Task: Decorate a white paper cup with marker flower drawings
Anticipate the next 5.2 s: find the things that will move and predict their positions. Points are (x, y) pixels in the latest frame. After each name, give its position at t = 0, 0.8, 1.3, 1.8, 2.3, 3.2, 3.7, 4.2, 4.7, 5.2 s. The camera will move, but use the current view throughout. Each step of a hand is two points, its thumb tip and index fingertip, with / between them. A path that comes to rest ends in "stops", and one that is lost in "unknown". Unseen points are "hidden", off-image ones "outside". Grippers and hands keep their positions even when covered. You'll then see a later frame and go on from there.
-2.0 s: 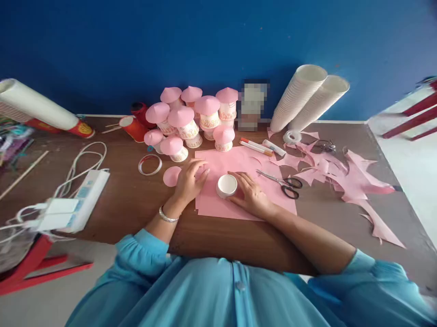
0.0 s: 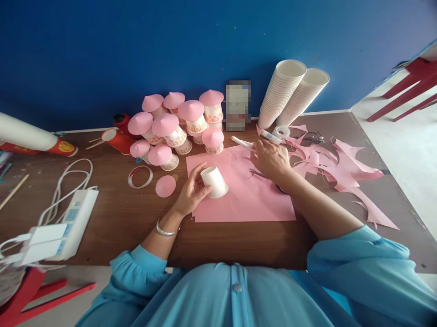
white paper cup: (214, 182) (238, 146) (238, 146) (238, 146) (246, 135) (222, 178) (217, 179) (223, 180) stops
white marker with light orange end: (244, 144) (244, 167) (245, 184) (267, 168) (262, 136) (246, 184) (249, 200) (248, 188) stops
small orange marker cap: hidden (231, 189) (221, 195) (217, 186) (227, 174) (243, 154) stops
left hand: (212, 187)/(206, 164) (213, 190)/(211, 176) (226, 197)/(224, 201) (219, 188)/(220, 188) (236, 165)/(238, 164) (218, 176)/(224, 168) (213, 173)/(223, 172) (226, 192)/(233, 175) stops
right hand: (254, 151)/(253, 150) (233, 185)/(233, 183) (230, 192)/(227, 194) (249, 167)/(247, 158) (245, 147)/(251, 129) (226, 200)/(231, 172) (234, 203)/(228, 195) (231, 199)/(233, 183) (237, 201)/(237, 179) (241, 198)/(240, 175)

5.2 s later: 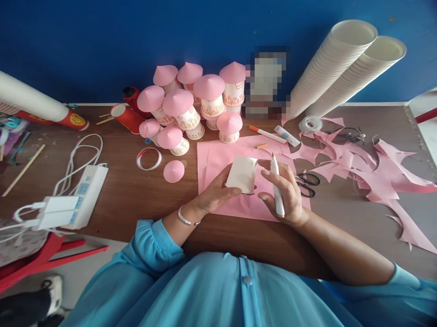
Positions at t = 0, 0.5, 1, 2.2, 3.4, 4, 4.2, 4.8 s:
white paper cup: (242, 174) (237, 168) stops
white marker with light orange end: (277, 186) (291, 208) (276, 209) (281, 205) (281, 205) (284, 205) (284, 206) (284, 209)
right hand: (258, 196)/(262, 171) (273, 207)/(260, 191) (257, 199)/(252, 195) (259, 194)/(253, 190) (258, 194)/(252, 186) (256, 192)/(256, 190) (257, 192)/(257, 192) (257, 192)/(256, 195)

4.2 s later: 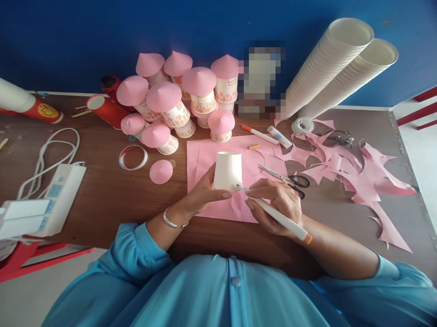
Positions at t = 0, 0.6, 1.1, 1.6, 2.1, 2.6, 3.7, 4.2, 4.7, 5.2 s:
left hand: (234, 196)/(233, 167) (234, 198)/(233, 169) (235, 199)/(233, 169) (236, 200)/(234, 170) (236, 200)/(234, 169) (237, 199)/(236, 168) (236, 199)/(234, 170) (230, 191)/(232, 167) (228, 188)/(235, 167) (229, 193)/(234, 169)

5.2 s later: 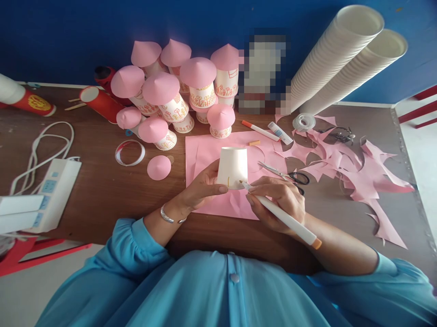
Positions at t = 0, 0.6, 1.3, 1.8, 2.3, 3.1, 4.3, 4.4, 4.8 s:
white marker with light orange end: (281, 214) (278, 213) (283, 218) (266, 206) (278, 219) (273, 217) (283, 218) stops
right hand: (248, 193)/(251, 196) (247, 189)/(250, 194) (249, 197)/(250, 201) (250, 189)/(248, 186) (249, 197)/(247, 196) (245, 196)/(245, 199) (251, 196)/(251, 203) (252, 196)/(252, 202) (248, 195)/(250, 199)

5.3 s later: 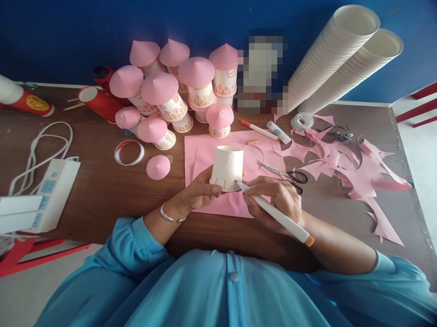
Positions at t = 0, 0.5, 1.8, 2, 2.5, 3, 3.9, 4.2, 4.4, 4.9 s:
white marker with light orange end: (275, 213) (282, 219) (267, 217) (266, 216) (264, 214) (267, 215) (275, 218) stops

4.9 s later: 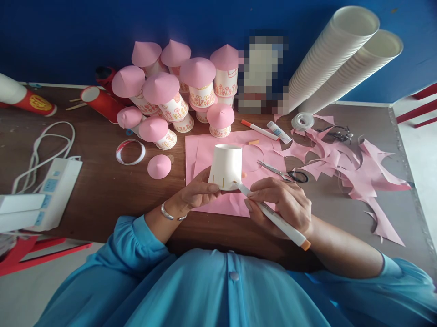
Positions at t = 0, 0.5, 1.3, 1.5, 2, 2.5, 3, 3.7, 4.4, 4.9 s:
white marker with light orange end: (272, 215) (289, 212) (262, 172) (289, 213) (266, 217) (266, 214) (266, 214) (280, 216) (276, 217) (267, 171)
left hand: (222, 188)/(233, 172) (218, 186)/(234, 173) (235, 191)/(239, 162) (227, 186)/(234, 164) (229, 187)/(235, 166) (229, 189)/(235, 166) (229, 188)/(235, 168) (222, 183)/(232, 166) (217, 184)/(231, 174) (216, 185)/(235, 170)
right hand: (248, 194)/(251, 201) (260, 205)/(253, 196) (239, 187)/(242, 156) (268, 213)/(255, 177) (246, 200)/(246, 203) (246, 197)/(248, 199) (247, 194)/(247, 200) (257, 196)/(255, 201) (253, 198)/(250, 201) (232, 196)/(246, 157)

